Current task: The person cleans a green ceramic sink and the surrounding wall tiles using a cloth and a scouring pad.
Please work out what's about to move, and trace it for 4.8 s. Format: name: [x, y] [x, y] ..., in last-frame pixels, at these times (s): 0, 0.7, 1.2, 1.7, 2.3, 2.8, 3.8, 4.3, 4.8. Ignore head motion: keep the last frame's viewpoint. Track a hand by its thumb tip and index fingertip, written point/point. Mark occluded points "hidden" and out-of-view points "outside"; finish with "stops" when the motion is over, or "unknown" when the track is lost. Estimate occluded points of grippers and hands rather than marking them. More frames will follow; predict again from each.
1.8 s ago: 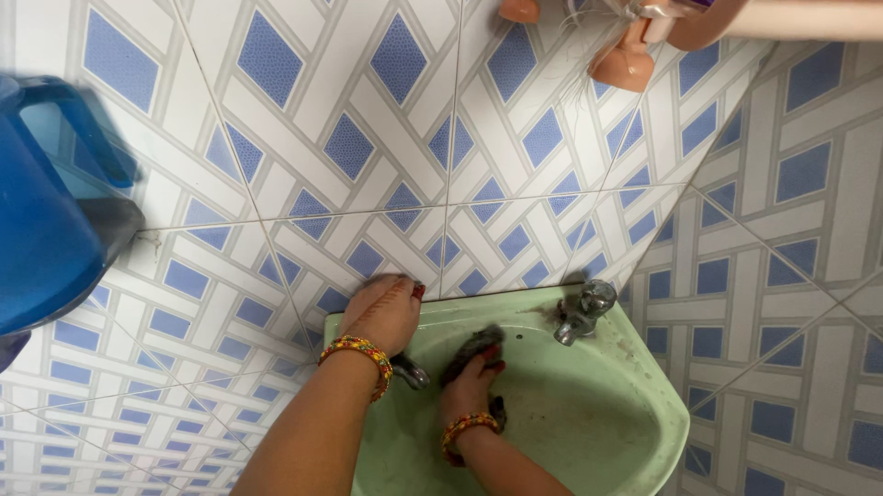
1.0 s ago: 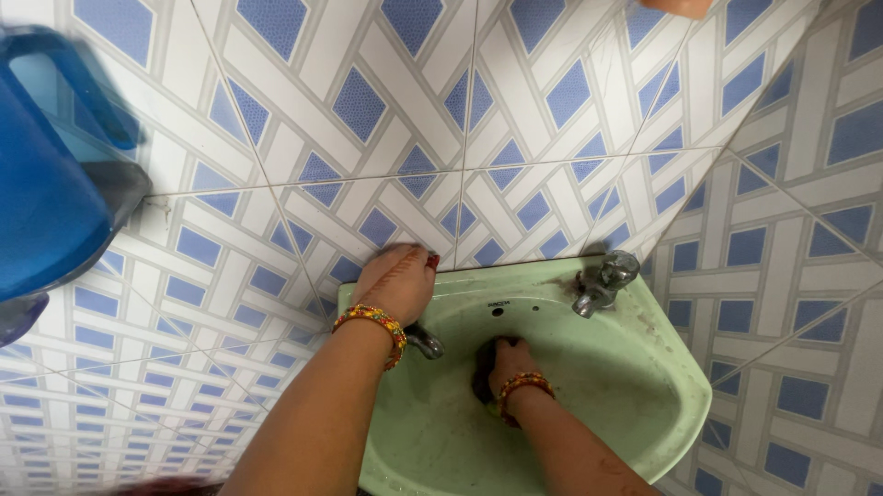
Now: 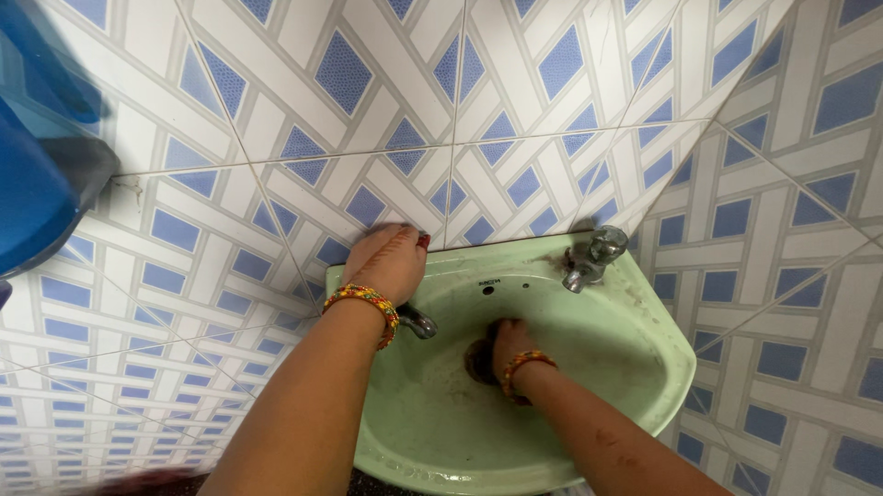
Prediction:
steel scouring pad with neon green cloth: [494, 344] [526, 357] [409, 393] [534, 352] [533, 419] [372, 432] [417, 443] [508, 392] [501, 432]
left hand: [423, 240]/[412, 245] [426, 242]/[415, 249] [431, 241]/[422, 248] [434, 244]/[426, 251] [435, 249]/[424, 257] [436, 250]/[426, 255] [435, 253]/[426, 257] [435, 253]/[425, 261] [433, 250]/[426, 251]
right hand: [502, 335]/[509, 327] [546, 383]/[524, 347] [418, 414]/[414, 389] [530, 367]/[529, 354] [525, 428]/[528, 412] [369, 442]/[380, 420] [417, 449]/[417, 431] [469, 409]/[494, 376] [521, 451]/[500, 427]

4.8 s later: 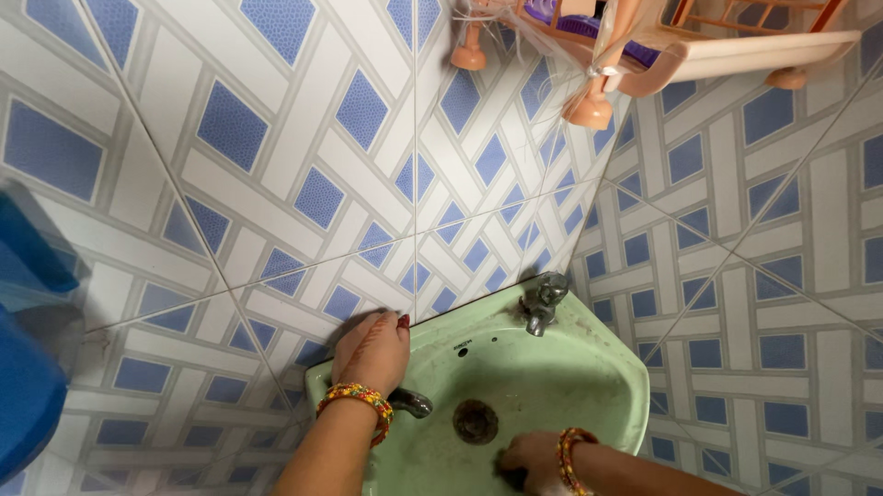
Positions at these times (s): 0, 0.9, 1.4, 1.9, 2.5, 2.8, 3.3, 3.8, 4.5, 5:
steel scouring pad with neon green cloth: [510, 468] [468, 328] [434, 341] [421, 365] [439, 359] [370, 363] [361, 348] [315, 425] [323, 490] [312, 408]
left hand: [403, 322]/[396, 324] [396, 320]/[387, 331] [396, 320]/[390, 326] [398, 322]/[392, 326] [405, 321]/[403, 324] [329, 339]/[331, 339] [379, 420]/[331, 403] [271, 435]/[289, 446] [267, 417]/[279, 419] [298, 378]/[298, 368]
right hand: [534, 480]/[507, 464] [465, 345]/[466, 311] [441, 363]/[437, 325] [440, 396]/[421, 350] [459, 383]/[440, 345] [382, 386]/[376, 336] [350, 359]/[368, 345] [314, 486]/[310, 469] outside [313, 464]/[287, 436]

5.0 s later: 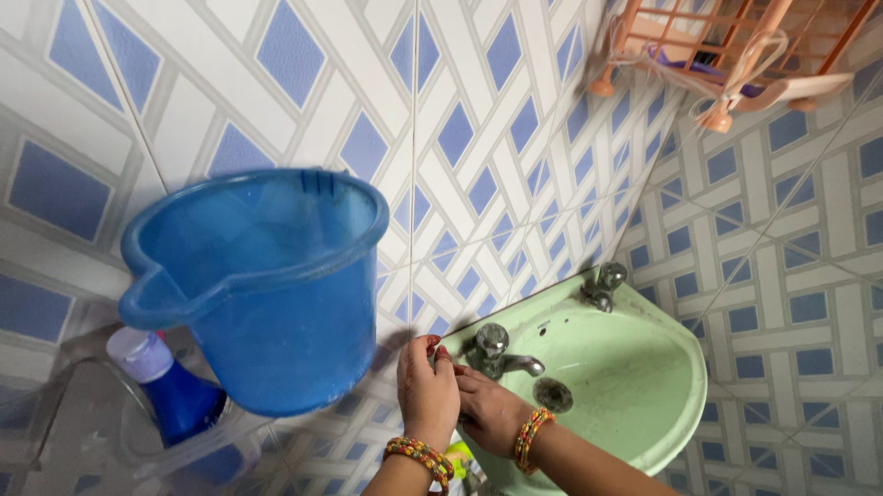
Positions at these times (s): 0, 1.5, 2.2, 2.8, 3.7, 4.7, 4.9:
steel scouring pad with neon green cloth: [453, 375] [517, 191] [561, 191] [569, 221] [500, 294] [483, 286] [527, 223]
left hand: [441, 350]/[435, 344] [440, 255]/[424, 208] [436, 260]/[423, 214] [436, 261]/[424, 216] [436, 251]/[431, 209] [436, 260]/[429, 216] [439, 261]/[434, 218]
right hand: [457, 421]/[436, 397] [493, 206]/[524, 164] [539, 208]/[572, 178] [552, 218]/[583, 213] [496, 325]/[465, 324] [479, 315]/[449, 318] [511, 244]/[505, 209]

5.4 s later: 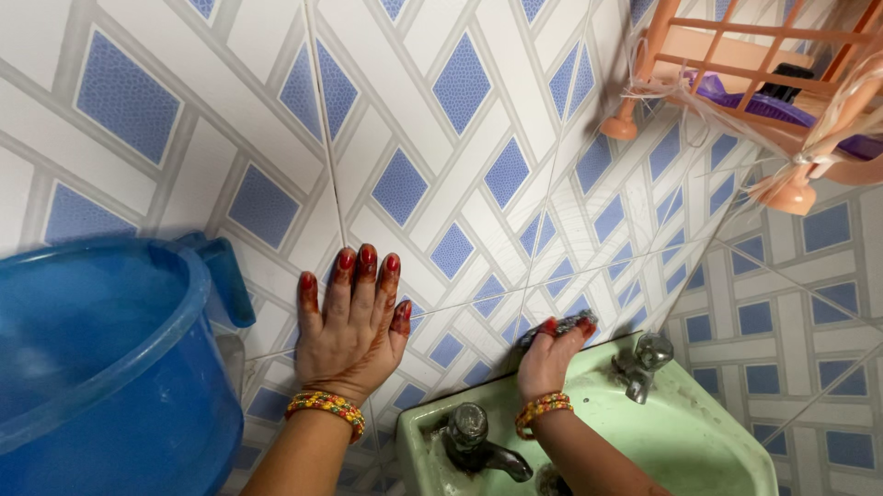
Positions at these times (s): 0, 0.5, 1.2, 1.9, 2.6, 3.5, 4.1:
steel scouring pad with neon green cloth: [557, 331] [600, 264] [547, 369] [590, 354] [586, 358] [535, 373] [570, 365]
right hand: [550, 320]/[584, 311] [584, 267]/[625, 240] [545, 394]/[554, 350] [575, 378]/[591, 342] [573, 382]/[585, 352] [529, 397]/[538, 357] [554, 383]/[574, 351]

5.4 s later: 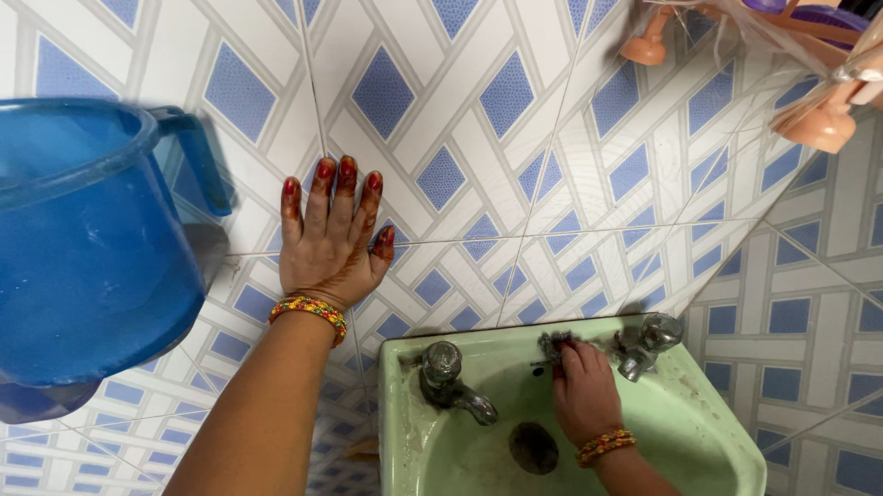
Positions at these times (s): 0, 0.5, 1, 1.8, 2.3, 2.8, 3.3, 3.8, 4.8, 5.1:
steel scouring pad with neon green cloth: [559, 350] [471, 316] [385, 359] [382, 405] outside outside outside [702, 447] [671, 394] [649, 358]
left hand: [385, 226]/[375, 172] [391, 227]/[383, 172] [390, 232]/[385, 172] [387, 237]/[390, 177] [393, 235]/[398, 172] [419, 290]/[420, 219] [475, 359]/[454, 351] [456, 343]/[447, 347] [484, 334]/[457, 348] [480, 336]/[455, 351]
right hand: [559, 371]/[561, 347] [485, 335]/[485, 317] [367, 385]/[378, 347] [369, 427]/[383, 374] outside outside outside [681, 467]/[726, 442] [678, 417]/[666, 384] [642, 374]/[641, 350]

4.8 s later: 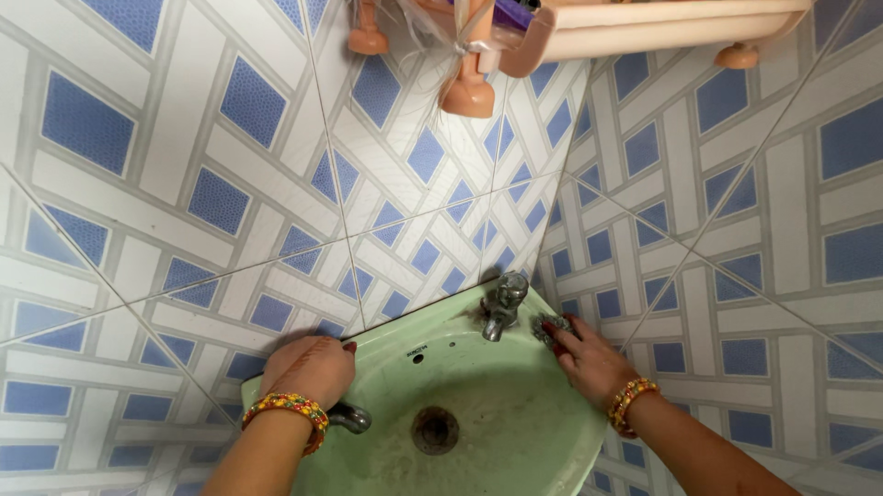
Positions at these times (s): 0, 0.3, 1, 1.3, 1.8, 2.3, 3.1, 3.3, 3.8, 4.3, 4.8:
steel scouring pad with neon green cloth: [552, 331] [529, 305] [536, 302] [500, 277] [511, 275] [453, 317] [386, 361] [452, 329] [424, 327] [393, 363] [376, 444]
right hand: [561, 350]/[547, 323] [525, 322]/[522, 299] [533, 319]/[530, 297] [502, 299]/[498, 270] [503, 274]/[517, 269] [424, 316]/[453, 292] [372, 409]/[354, 377] [443, 354]/[443, 323] [409, 355]/[405, 317] [368, 420]/[372, 364] [355, 484]/[373, 406]

